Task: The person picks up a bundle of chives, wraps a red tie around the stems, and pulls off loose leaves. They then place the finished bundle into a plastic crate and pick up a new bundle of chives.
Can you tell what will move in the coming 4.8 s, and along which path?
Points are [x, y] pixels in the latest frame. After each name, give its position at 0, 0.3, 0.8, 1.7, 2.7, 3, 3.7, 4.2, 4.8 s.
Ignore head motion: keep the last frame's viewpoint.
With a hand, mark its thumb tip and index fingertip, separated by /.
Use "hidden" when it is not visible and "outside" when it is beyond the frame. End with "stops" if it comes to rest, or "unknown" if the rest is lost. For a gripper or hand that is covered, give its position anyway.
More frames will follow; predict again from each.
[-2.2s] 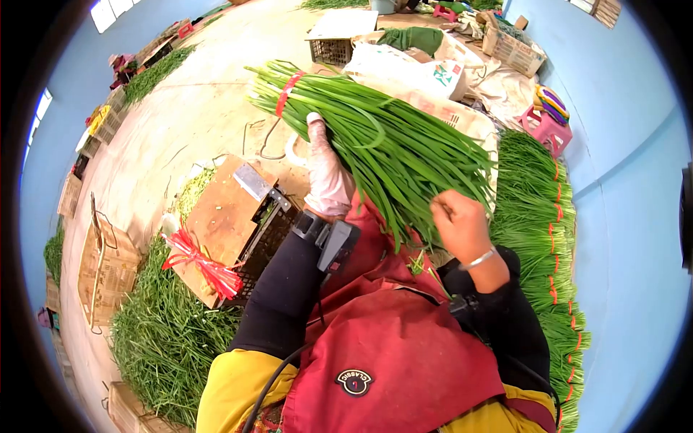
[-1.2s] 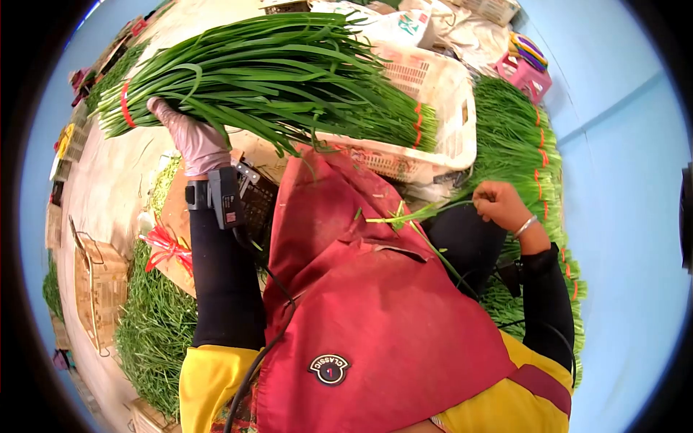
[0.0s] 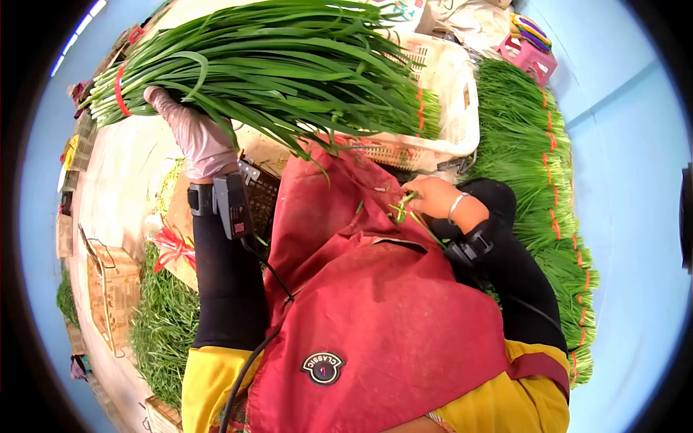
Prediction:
chive bundle with red tie: [249, 71] [265, 47] [345, 28] [322, 58] [333, 65] [347, 79] [363, 85] stops
left hand: [154, 85]/[177, 59] [177, 53]/[207, 29] [219, 1]/outside [242, 36]/[271, 19] [252, 44]/[273, 30] [266, 54]/[285, 45] [278, 58]/[290, 49] [275, 55]/[295, 45] [277, 57]/[297, 48]
right hand: [413, 198]/[406, 184] [428, 122]/[435, 67] [429, 36]/[410, 32] [449, 153]/[450, 136] [418, 83]/[407, 44] [433, 72]/[429, 45] [471, 82]/[468, 57] [527, 106]/[527, 118] [513, 111]/[508, 110]

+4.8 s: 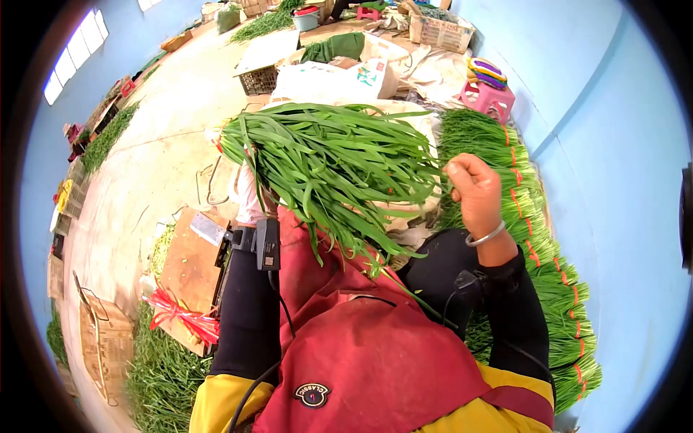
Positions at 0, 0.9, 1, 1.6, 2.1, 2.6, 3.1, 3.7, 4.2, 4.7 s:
chive bundle with red tie: [323, 160] [319, 170] [318, 170] [312, 171] [303, 164] [297, 163] [290, 166] [274, 175] [274, 162] [272, 161]
left hand: [251, 145]/[266, 135] [249, 155]/[261, 145] [248, 153]/[262, 144] [248, 156]/[261, 146] [245, 153]/[260, 141] [238, 154]/[256, 142] [244, 178]/[259, 158] [221, 184]/[251, 161] [235, 174]/[268, 154] [236, 174]/[269, 152]
right hand: [444, 169]/[440, 170] [449, 175]/[449, 177] [464, 188]/[463, 194] [400, 181]/[399, 177] [355, 199]/[381, 210] [386, 227]/[380, 223] [329, 241]/[292, 218] [354, 273]/[332, 249] [312, 213]/[317, 206] [313, 211]/[322, 204]

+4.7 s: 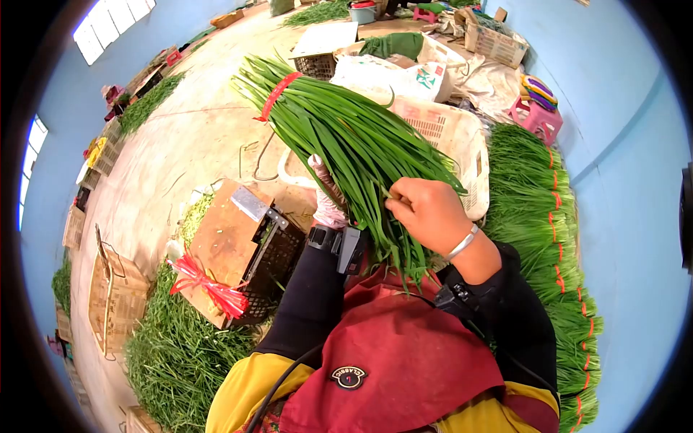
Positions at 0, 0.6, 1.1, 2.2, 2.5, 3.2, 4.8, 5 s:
chive bundle with red tie: [346, 146] [321, 159] [274, 167] [293, 165] [291, 165] [332, 166] [363, 169] [341, 169]
single chive stalk with pale stem: [398, 211] [437, 198] [456, 196] [531, 157] [525, 187] [519, 194] [425, 207] [418, 216]
left hand: [309, 152]/[342, 136] [298, 160]/[271, 146] [246, 176]/[230, 156] [284, 173]/[241, 168] [284, 171]/[240, 162] [284, 170]/[298, 152] [339, 174]/[357, 165] [296, 171]/[315, 158]
right hand: [390, 202]/[399, 197] [495, 220]/[498, 219] [555, 218]/[557, 213] [592, 216]/[589, 211] [588, 213]/[586, 206] [536, 164]/[529, 151] [387, 158]/[396, 160] [418, 206]/[426, 207]

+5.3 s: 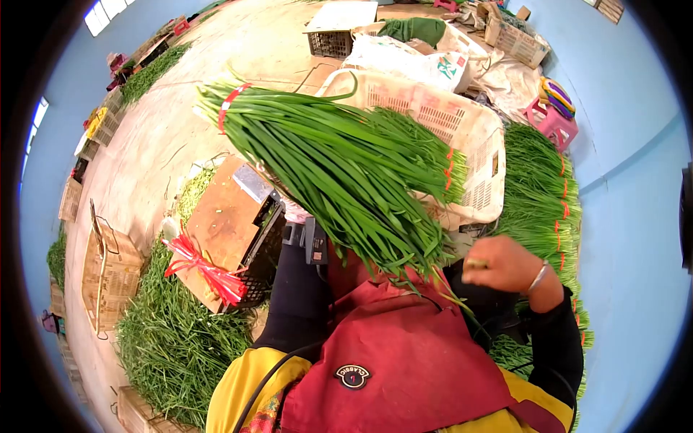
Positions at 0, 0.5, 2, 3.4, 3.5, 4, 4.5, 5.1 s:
chive bundle with red tie: [325, 168] [307, 165] [397, 157] [348, 231] [344, 232] [347, 229] [346, 232] [349, 234]
single chive stalk with pale stem: [449, 276] [494, 306] [440, 185] hidden hidden hidden hidden hidden
left hand: [275, 161]/[286, 147] [277, 171]/[284, 159] [393, 170]/[404, 147] [319, 243]/[321, 247] [308, 219]/[307, 216] [319, 208]/[310, 203] [313, 199]/[311, 205] [314, 199]/[313, 205]
right hand: [467, 273]/[471, 265] outside [429, 158]/[430, 136] [332, 212]/[329, 204] [328, 214]/[325, 206] [327, 202]/[321, 198] [323, 201]/[322, 201] [333, 211]/[337, 207]

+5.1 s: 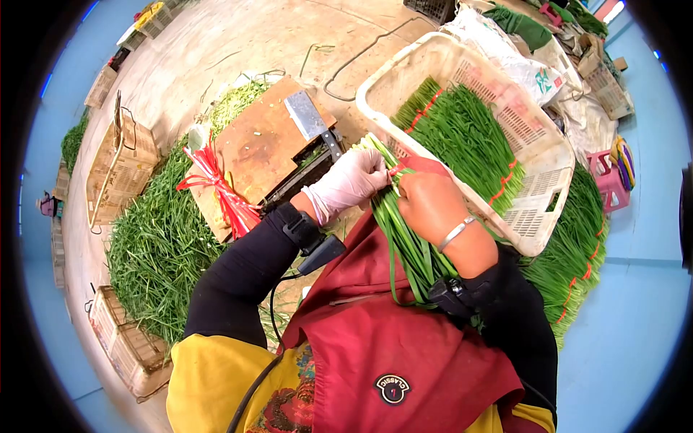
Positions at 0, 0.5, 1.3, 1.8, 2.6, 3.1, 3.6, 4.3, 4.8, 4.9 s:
chive bundle with red tie: [412, 229] [411, 228] [413, 230] [412, 229] [419, 234] [413, 230] [414, 223] [424, 221] stops
left hand: [386, 173]/[382, 179] [387, 176]/[383, 180] [379, 171]/[380, 166] [385, 177]/[374, 178] [355, 146]/[347, 149] [378, 190]/[384, 184] [397, 184]/[398, 163] unknown
right hand: [404, 196]/[411, 194] [404, 187]/[409, 186] [403, 198]/[415, 197] [402, 197]/[414, 196] [426, 218]/[423, 196] [409, 179]/[411, 175] [408, 169]/[411, 167] [423, 174]/[424, 172] [440, 216]/[443, 201] [431, 192]/[425, 157]

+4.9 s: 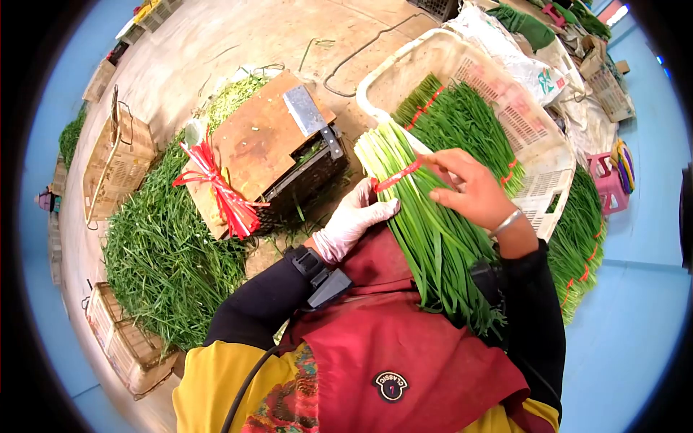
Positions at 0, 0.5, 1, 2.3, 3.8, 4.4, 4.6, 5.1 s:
chive bundle with red tie: [428, 222] [421, 222] [425, 219] [422, 218] [507, 224] [500, 251] [494, 254] [516, 249]
left hand: [397, 199]/[397, 178] [393, 201]/[375, 180] [402, 194]/[379, 182] [400, 195]/[378, 188] [452, 107]/[503, 128] [490, 153]/[518, 177] [493, 164]/[511, 181] [535, 173]/[543, 184]
right hand: [433, 195]/[429, 158] [404, 195]/[412, 152] [408, 191]/[418, 149] [405, 188]/[401, 155] [558, 215]/[581, 170] [530, 223]/[553, 194] [524, 227]/[545, 204] [589, 215]/[596, 206]

